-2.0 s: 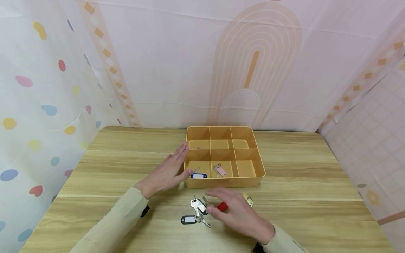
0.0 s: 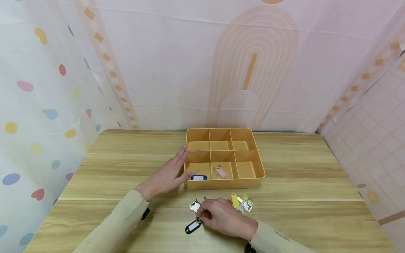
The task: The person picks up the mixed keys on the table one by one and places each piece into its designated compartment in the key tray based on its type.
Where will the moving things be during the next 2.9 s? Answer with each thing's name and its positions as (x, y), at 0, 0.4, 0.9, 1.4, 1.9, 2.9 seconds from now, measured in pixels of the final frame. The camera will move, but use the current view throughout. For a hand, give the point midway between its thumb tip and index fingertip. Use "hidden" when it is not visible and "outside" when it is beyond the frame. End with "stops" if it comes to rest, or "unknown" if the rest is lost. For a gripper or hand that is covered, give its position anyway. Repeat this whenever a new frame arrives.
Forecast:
key with black tag: (194, 226) (198, 224) (207, 212) (212, 207) (220, 198) (238, 178)
right hand: (192, 216) (193, 213) (198, 208) (204, 201) (212, 191) (231, 172)

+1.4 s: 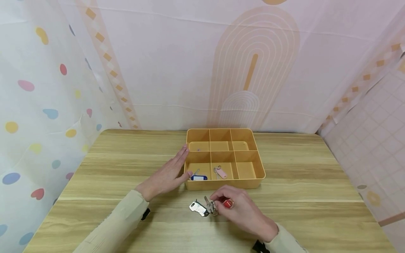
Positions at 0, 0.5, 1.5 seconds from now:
key with black tag: (212, 207) (220, 198) (238, 178)
right hand: (204, 202) (212, 192) (232, 173)

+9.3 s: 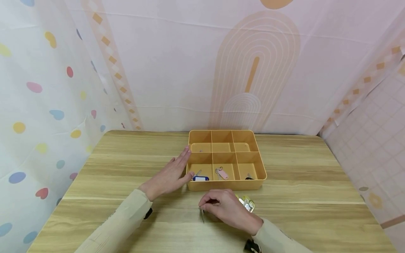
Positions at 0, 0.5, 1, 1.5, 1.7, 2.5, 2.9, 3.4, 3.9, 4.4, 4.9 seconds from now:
key with black tag: (202, 214) (208, 208) (216, 204) (231, 192) (238, 185) (257, 168) (257, 163) (255, 166) (250, 170) stops
right hand: (192, 205) (198, 201) (207, 198) (223, 186) (232, 179) (250, 161) (250, 156) (246, 158) (242, 163) stops

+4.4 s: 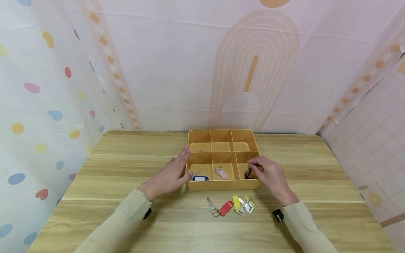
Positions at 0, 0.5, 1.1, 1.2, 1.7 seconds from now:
right hand: (240, 164) (239, 162) (235, 175) (233, 179) (219, 195)

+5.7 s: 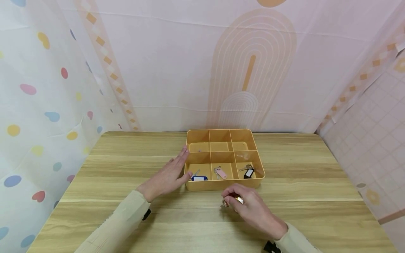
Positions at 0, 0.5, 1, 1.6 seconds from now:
key with red tag: (225, 203) (228, 199) (235, 193) (247, 184)
right hand: (214, 197) (220, 191) (228, 184) (241, 176)

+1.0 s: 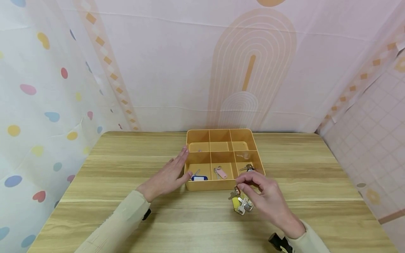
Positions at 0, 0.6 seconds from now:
key with red tag: (235, 193) (247, 183)
right hand: (228, 184) (241, 176)

